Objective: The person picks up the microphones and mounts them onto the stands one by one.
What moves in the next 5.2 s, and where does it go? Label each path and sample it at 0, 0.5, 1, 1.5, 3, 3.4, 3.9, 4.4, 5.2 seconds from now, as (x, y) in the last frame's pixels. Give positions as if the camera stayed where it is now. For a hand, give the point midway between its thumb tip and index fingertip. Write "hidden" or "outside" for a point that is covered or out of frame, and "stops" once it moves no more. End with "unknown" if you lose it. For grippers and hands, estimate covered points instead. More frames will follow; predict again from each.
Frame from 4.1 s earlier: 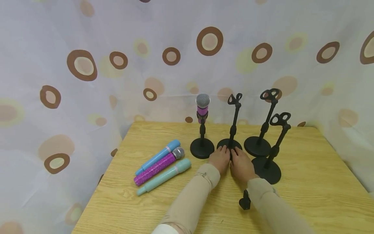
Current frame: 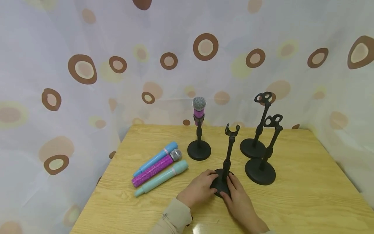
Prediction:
mint green microphone: (163, 177) (163, 177) (163, 177) (163, 178) (180, 169) (191, 159) (205, 142) (215, 129) (231, 114)
left hand: (221, 179) (202, 166) (179, 168) (175, 171) (190, 164) (200, 155) (211, 138) (219, 126) (234, 113)

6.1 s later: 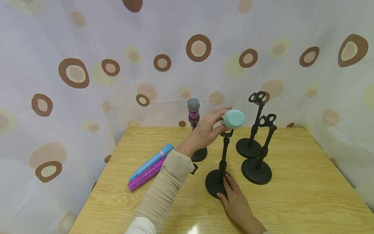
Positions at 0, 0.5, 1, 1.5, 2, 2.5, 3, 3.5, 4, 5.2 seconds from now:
left hand: (234, 120) (229, 124) (231, 126) (231, 127) (230, 128) (231, 129) (229, 130) (230, 131) (226, 134) (230, 162)
right hand: (224, 183) (224, 182) (223, 183) (231, 161) (231, 129) (233, 129) (232, 131) (232, 143) (228, 158) (223, 183)

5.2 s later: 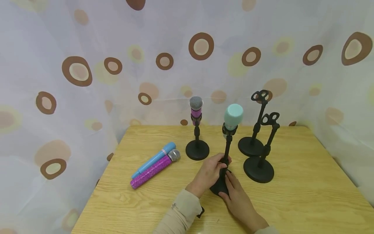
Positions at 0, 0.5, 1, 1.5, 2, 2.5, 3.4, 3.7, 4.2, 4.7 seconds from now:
mint green microphone: (231, 124) (231, 124) (231, 124) (231, 124) (231, 124) (231, 124) (230, 128) (230, 129) (230, 132) (230, 134)

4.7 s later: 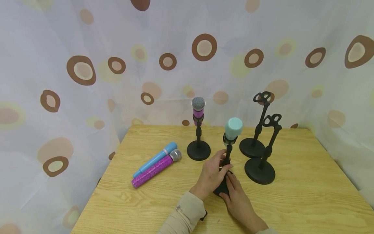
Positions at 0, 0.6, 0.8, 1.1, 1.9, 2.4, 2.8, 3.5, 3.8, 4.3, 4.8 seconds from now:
mint green microphone: (231, 135) (230, 136) (231, 137) (230, 138) (230, 141) (229, 143) stops

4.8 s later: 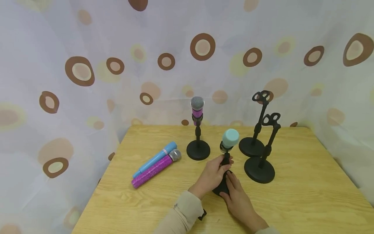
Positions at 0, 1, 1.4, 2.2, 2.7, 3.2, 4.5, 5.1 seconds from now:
black microphone stand: (226, 162) (226, 163) (226, 158) (227, 148) (229, 142) (228, 136) (229, 132) (229, 132)
mint green microphone: (228, 143) (228, 143) (228, 138) (230, 128) (230, 123) (231, 117) (231, 113) (231, 113)
left hand: (234, 160) (223, 180) (223, 175) (225, 165) (226, 160) (226, 154) (226, 150) (236, 156)
right hand: (226, 180) (227, 181) (227, 175) (229, 165) (230, 160) (230, 155) (233, 153) (250, 168)

